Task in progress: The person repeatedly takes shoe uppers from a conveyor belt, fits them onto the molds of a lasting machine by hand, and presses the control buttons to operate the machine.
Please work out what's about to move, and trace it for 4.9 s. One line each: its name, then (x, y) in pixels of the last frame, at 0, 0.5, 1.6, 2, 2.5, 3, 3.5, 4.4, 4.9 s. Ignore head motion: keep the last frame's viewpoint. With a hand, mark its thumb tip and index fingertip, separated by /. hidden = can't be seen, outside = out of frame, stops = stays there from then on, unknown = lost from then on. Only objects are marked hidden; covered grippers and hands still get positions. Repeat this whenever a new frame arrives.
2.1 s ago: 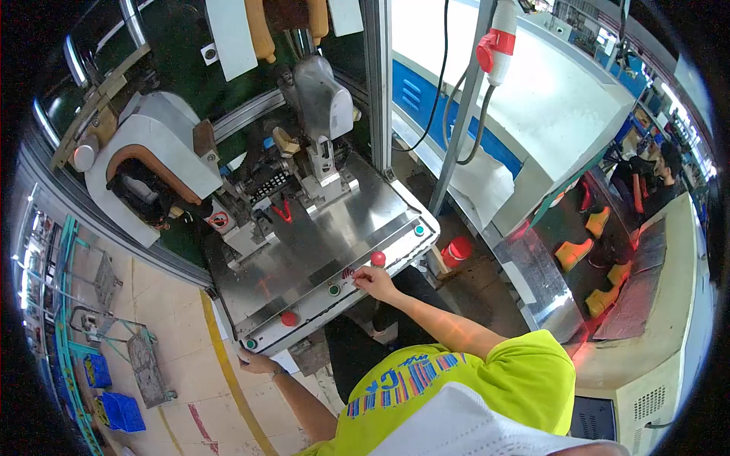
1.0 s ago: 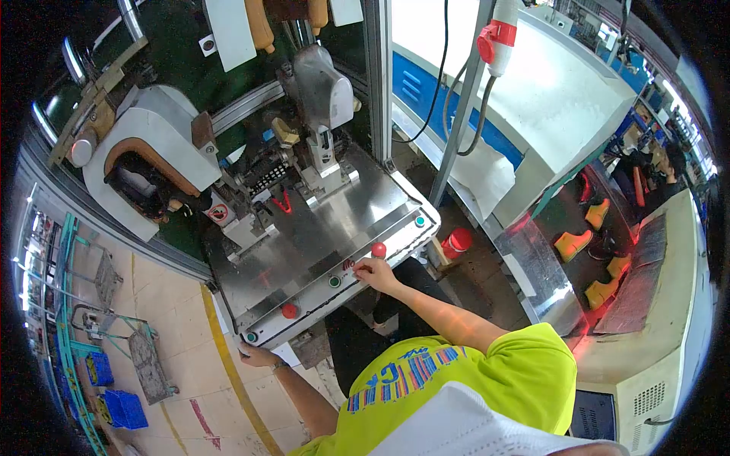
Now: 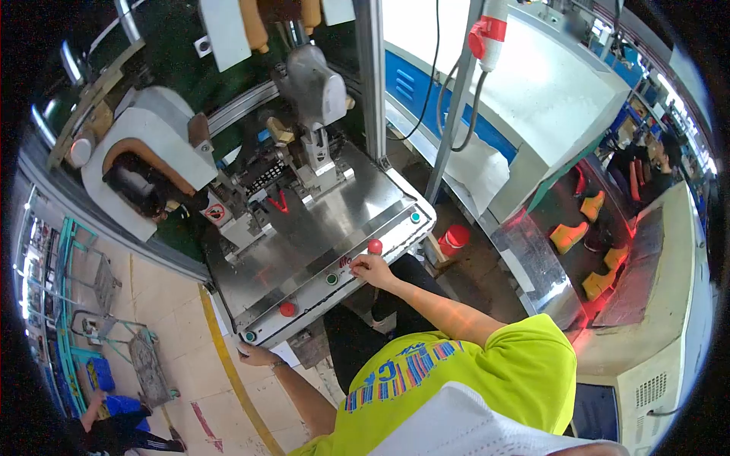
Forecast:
black leather boot upper: (599, 236) (599, 236) (599, 236) (594, 230) (583, 230) (561, 231) (303, 258) (209, 271) (209, 271)
left hand: (238, 341)/(237, 347) (238, 340)/(241, 344) (250, 337)/(253, 334) (252, 336)/(256, 331) (244, 340)/(251, 337) (258, 337)/(253, 345) (209, 333)/(194, 331) (154, 229)/(148, 214) (160, 226)/(154, 211)
right hand: (355, 269)/(353, 267) (357, 269)/(355, 267) (570, 263)/(577, 259) (577, 254)/(581, 250) (595, 236)/(600, 230) (592, 238)/(586, 221) (382, 212)/(373, 205) (205, 199)/(206, 203) (205, 193)/(210, 201)

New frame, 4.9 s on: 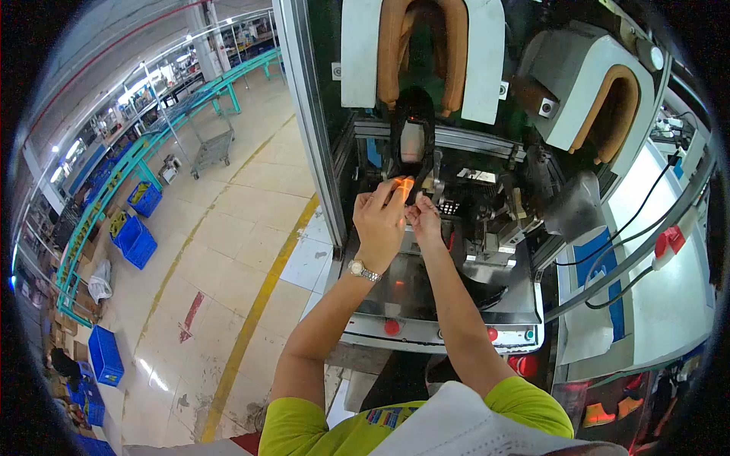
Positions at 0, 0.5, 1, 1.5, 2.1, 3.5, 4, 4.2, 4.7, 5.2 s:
black leather boot upper: (413, 139) (385, 142) stops
black leather boot upper: (481, 292) (481, 292) (477, 308) (549, 338) (623, 386) (644, 288) (569, 209) (572, 210) (570, 206) (570, 203)
left hand: (398, 198)/(406, 183) (352, 271)/(334, 251) (360, 315)/(345, 300) (489, 304)/(498, 317) (549, 345)/(550, 340) (584, 269)/(602, 259) (505, 316)/(519, 302) (415, 347)/(412, 326) (457, 345)/(463, 322) (564, 300)/(580, 267)
right hand: (420, 193)/(419, 202) (453, 242)/(453, 234) (499, 293)/(494, 283) (522, 356)/(524, 344) (555, 336)/(534, 322) (560, 259)/(545, 248) (534, 232)/(529, 230) (531, 232)/(528, 230) (533, 232)/(531, 232) (519, 247)/(516, 238)

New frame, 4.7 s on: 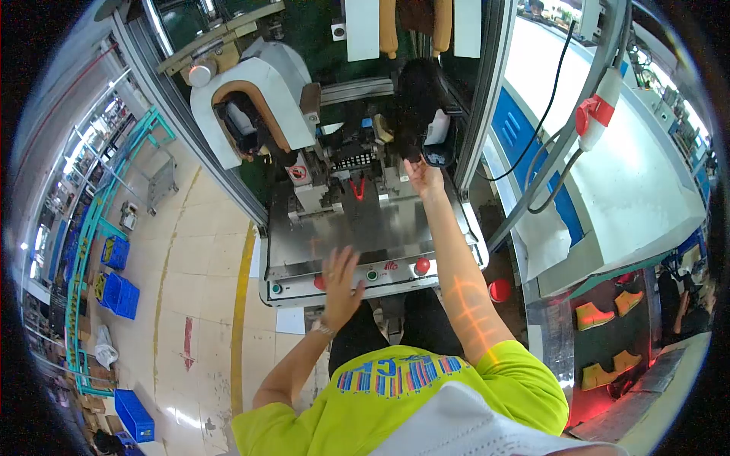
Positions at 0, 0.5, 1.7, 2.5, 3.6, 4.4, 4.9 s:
black leather boot upper: (245, 128) (245, 128) (245, 128) (245, 128) (245, 128) (245, 128) (259, 116)
black leather boot upper: hidden hidden hidden hidden (610, 335) (605, 343) (405, 225)
left hand: (363, 280)/(356, 255) (445, 203)/(442, 162) (382, 280)/(375, 266) (380, 279)/(378, 275) (289, 287)/(301, 283) (286, 280)/(288, 282) (218, 101)/(215, 91)
right hand: (422, 151)/(420, 152) (413, 170)/(407, 162) (482, 249)/(487, 250) (487, 257)/(489, 256) (611, 343)/(608, 343) (617, 351)/(622, 339) (445, 243)/(444, 229)

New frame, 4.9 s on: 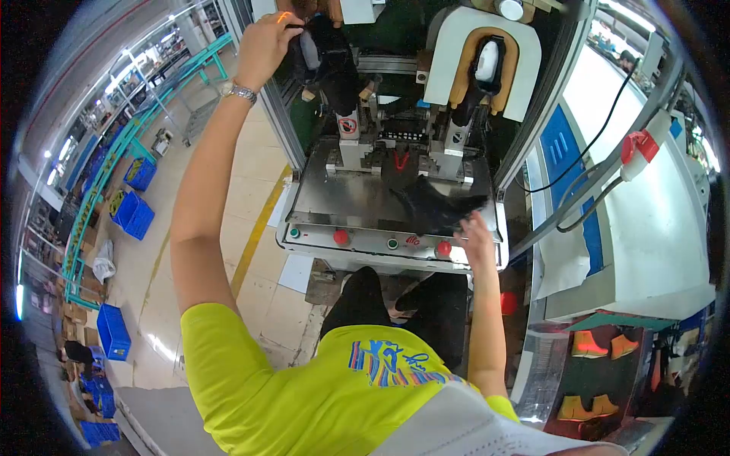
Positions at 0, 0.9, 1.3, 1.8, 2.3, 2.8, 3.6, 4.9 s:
black leather boot upper: (327, 59) (574, 359) (608, 341) (604, 333) (604, 333) hidden hidden hidden
black leather boot upper: (437, 206) (431, 199) (429, 196) (429, 196) (429, 196) (417, 203) (361, 214) (340, 67)
left hand: (298, 28)/(297, 18) (659, 308)/(683, 289) (560, 254)/(572, 233) (464, 223)/(465, 227) (386, 217)/(386, 214) (396, 201)/(406, 203) (321, 162)/(342, 164) (282, 50)/(279, 42)
right hand: (474, 227)/(475, 216) (571, 381)/(580, 365) (597, 345)/(594, 345) (548, 333)/(553, 336) (474, 224)/(478, 211) (429, 195)/(427, 191) (362, 163)/(348, 148) (345, 48)/(344, 44)

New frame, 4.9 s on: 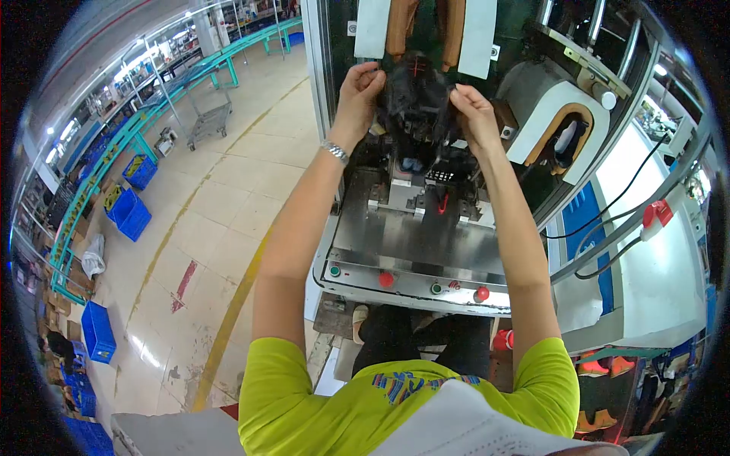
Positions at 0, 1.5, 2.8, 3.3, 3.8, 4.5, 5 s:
left hand: (381, 78)/(377, 67) (394, 112)/(404, 101) (396, 136)/(401, 130) (413, 129)/(413, 119) (404, 132)/(414, 123) (407, 133)/(407, 132) (344, 208)/(332, 190)
right hand: (452, 96)/(449, 91) (416, 149)/(413, 157) (419, 146)/(417, 154) (418, 148)/(415, 153) (422, 145)/(420, 149) (417, 149)/(415, 152) (429, 179)/(429, 176)

